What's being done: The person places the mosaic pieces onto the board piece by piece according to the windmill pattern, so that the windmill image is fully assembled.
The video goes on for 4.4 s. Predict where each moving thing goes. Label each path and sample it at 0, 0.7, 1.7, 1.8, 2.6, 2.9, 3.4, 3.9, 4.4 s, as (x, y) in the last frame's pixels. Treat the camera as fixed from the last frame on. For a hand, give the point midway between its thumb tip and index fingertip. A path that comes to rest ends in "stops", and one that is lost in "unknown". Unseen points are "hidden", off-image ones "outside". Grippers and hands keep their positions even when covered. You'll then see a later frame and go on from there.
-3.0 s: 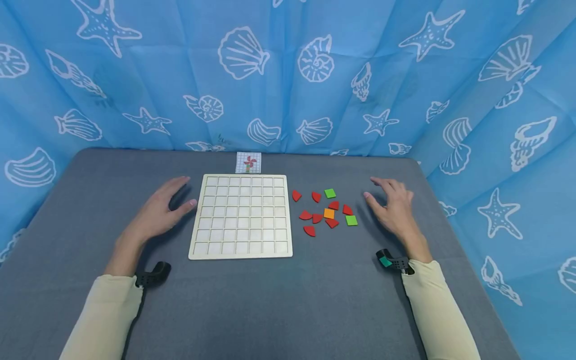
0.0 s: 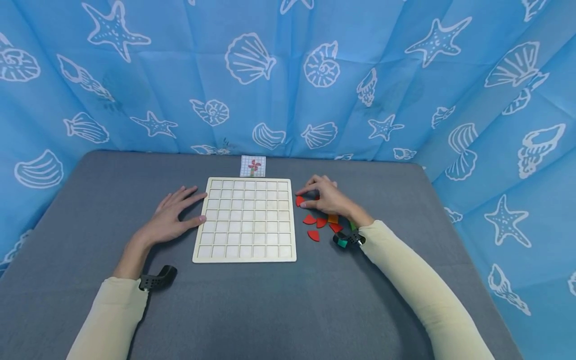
red quarter-circle tile: (300, 200) (300, 198) (260, 193) (255, 192) (250, 193) stops
right hand: (307, 201) (308, 199) (268, 195) (264, 194) (258, 195) (257, 195) (257, 195) (261, 194) (277, 194)

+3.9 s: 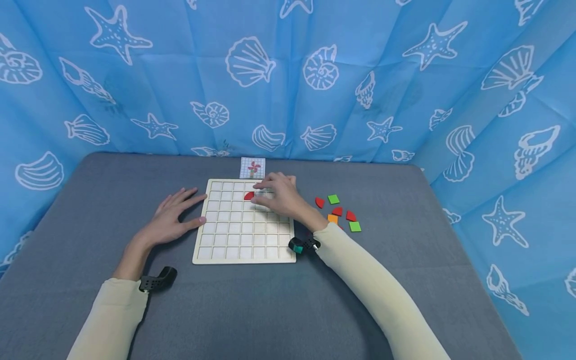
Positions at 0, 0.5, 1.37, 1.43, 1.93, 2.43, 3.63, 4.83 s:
red quarter-circle tile: (320, 203) (320, 203) (320, 203) (320, 203) (320, 203) (320, 202) (319, 204) (284, 198)
right hand: (261, 195) (277, 195) (320, 198) (322, 198) (328, 202) (327, 204) (327, 206) (293, 202)

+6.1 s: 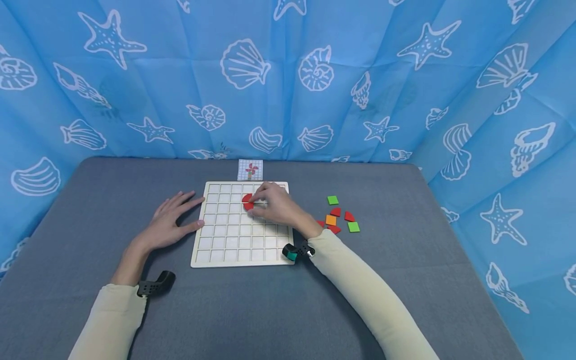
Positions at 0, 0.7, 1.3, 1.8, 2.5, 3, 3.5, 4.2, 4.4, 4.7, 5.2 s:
right hand: (257, 209) (255, 209) (254, 208) (254, 208) (267, 211) (283, 215) (303, 215) (329, 214) (337, 211) (346, 210) (347, 213)

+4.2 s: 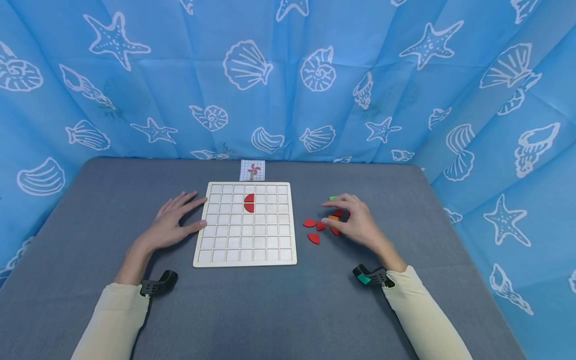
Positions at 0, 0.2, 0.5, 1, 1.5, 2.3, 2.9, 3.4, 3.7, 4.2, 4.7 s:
red quarter-circle tile: (338, 212) (338, 212) (338, 212) (338, 212) (338, 212) (337, 207) (321, 209) (296, 209) (280, 213) (263, 216) (260, 217)
right hand: (331, 214) (339, 212) (348, 211) (349, 213) (347, 214) (346, 210) (330, 212) (305, 212) (289, 216) (273, 218) (269, 219)

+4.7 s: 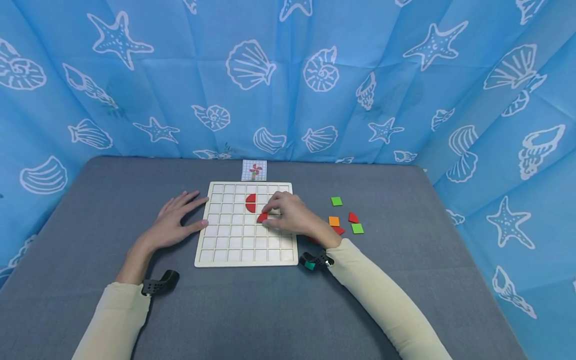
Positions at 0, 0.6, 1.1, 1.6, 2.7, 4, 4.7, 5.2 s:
right hand: (271, 219) (270, 218) (270, 210) (271, 210) (274, 209) (338, 214) (358, 215) (360, 218)

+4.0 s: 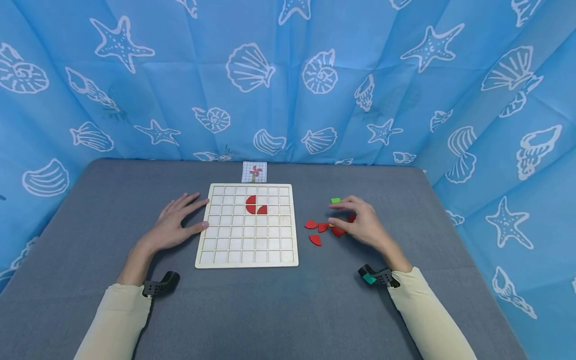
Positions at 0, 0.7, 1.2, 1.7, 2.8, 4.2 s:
red quarter-circle tile: (352, 218) (352, 218) (352, 217) (351, 214) (330, 211) (279, 205)
right hand: (338, 214) (357, 216) (359, 218) (357, 216) (334, 213) (282, 207)

